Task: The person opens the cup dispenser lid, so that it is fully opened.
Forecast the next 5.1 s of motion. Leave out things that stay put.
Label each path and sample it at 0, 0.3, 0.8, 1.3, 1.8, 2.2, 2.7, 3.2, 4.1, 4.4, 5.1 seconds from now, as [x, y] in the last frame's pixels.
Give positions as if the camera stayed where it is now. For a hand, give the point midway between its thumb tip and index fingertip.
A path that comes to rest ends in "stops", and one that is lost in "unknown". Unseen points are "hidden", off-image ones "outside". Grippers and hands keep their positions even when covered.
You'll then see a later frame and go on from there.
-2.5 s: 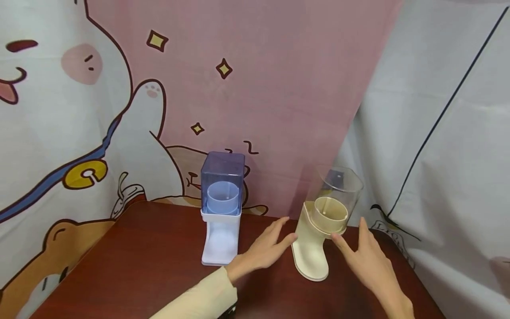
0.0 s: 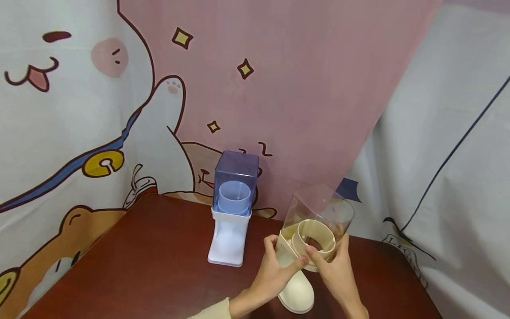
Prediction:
cream cup dispenser base: [304, 260] [302, 259] [294, 272] [289, 274] [291, 273] stops
clear rounded dispenser lid: [318, 221] [316, 219] [310, 230] [305, 233] [305, 231] [306, 229] [306, 228] [308, 229] [306, 228] [307, 226] [312, 227]
left hand: [300, 250] [297, 252] [288, 261] [288, 256] stops
right hand: [326, 235] [324, 235] [317, 241] [315, 238] [319, 219] [318, 220] [318, 218] [321, 221] [319, 219] [321, 217] [327, 224]

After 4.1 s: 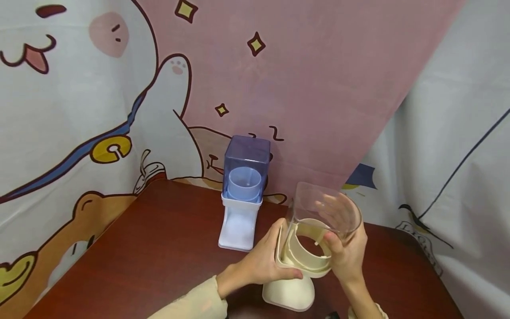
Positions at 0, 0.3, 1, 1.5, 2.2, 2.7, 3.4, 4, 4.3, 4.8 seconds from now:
clear rounded dispenser lid: [323, 221] [324, 218] [330, 221] [325, 218] [330, 220] [350, 220] [393, 224] [389, 236] stops
right hand: [337, 211] [339, 209] [346, 217] [340, 209] [346, 218] [374, 216] [423, 210] [411, 226] [409, 234] [413, 224]

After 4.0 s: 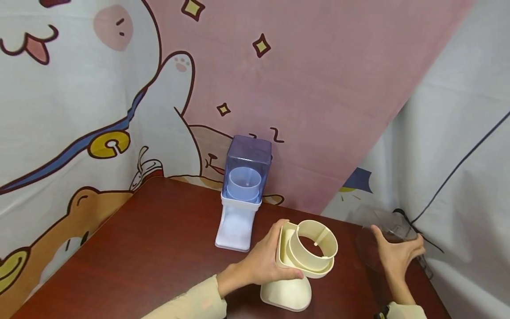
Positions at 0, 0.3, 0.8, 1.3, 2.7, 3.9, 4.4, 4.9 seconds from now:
cream cup dispenser base: [301, 261] [301, 261] [302, 262] [304, 263] [310, 260] [334, 226] stops
left hand: [302, 248] [302, 247] [302, 247] [292, 288] [300, 229] [330, 200] [329, 197] [298, 210]
right hand: [406, 230] [403, 237] [409, 229] [329, 209] [346, 235] [365, 207] [365, 206] [370, 237]

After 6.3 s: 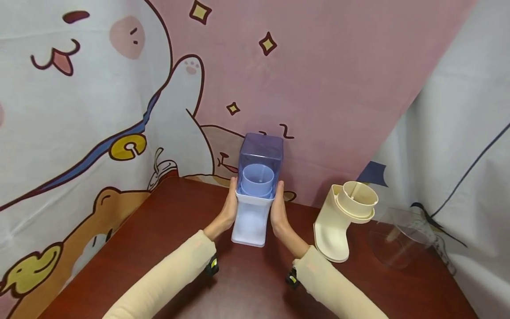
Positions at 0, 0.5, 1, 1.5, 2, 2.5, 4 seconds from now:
pale blue cup dispenser base: [254, 204] [254, 204] [252, 209] [250, 218] [250, 229] hidden [264, 283]
translucent purple square dispenser lid: [260, 164] [260, 164] [257, 169] [253, 177] [253, 187] hidden [274, 248]
left hand: [242, 176] [240, 178] [234, 186] [231, 200] [236, 222] [233, 223] [259, 271]
right hand: [287, 181] [287, 180] [281, 176] [277, 180] [274, 187] unknown

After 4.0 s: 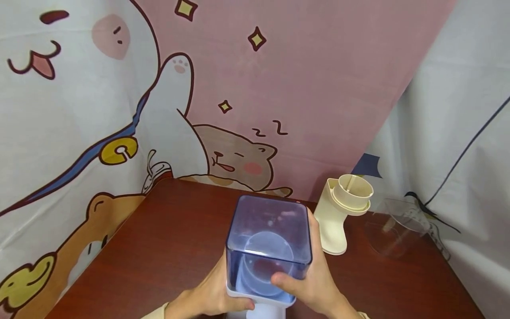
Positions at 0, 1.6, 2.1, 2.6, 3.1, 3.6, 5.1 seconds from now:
translucent purple square dispenser lid: [269, 247] [272, 247] [271, 250] [300, 168] [265, 198] [258, 201] [260, 201]
left hand: [256, 270] [252, 268] [255, 273] [252, 271] [252, 274] [251, 272] [229, 306]
right hand: [290, 238] [294, 240] [299, 243] [324, 151] [283, 179] [274, 187] [279, 216]

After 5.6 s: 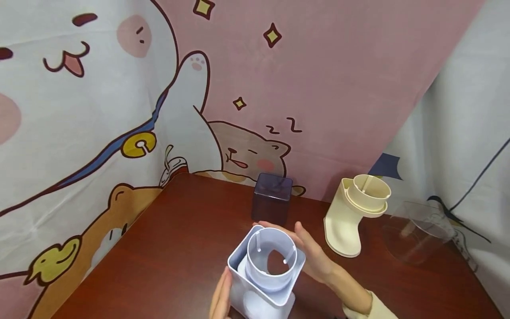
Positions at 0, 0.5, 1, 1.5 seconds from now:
pale blue cup dispenser base: [267, 273] [231, 261] [215, 217] hidden
left hand: [237, 292] [213, 232] [197, 187] unknown
right hand: [282, 223] [260, 222] [241, 187] unknown

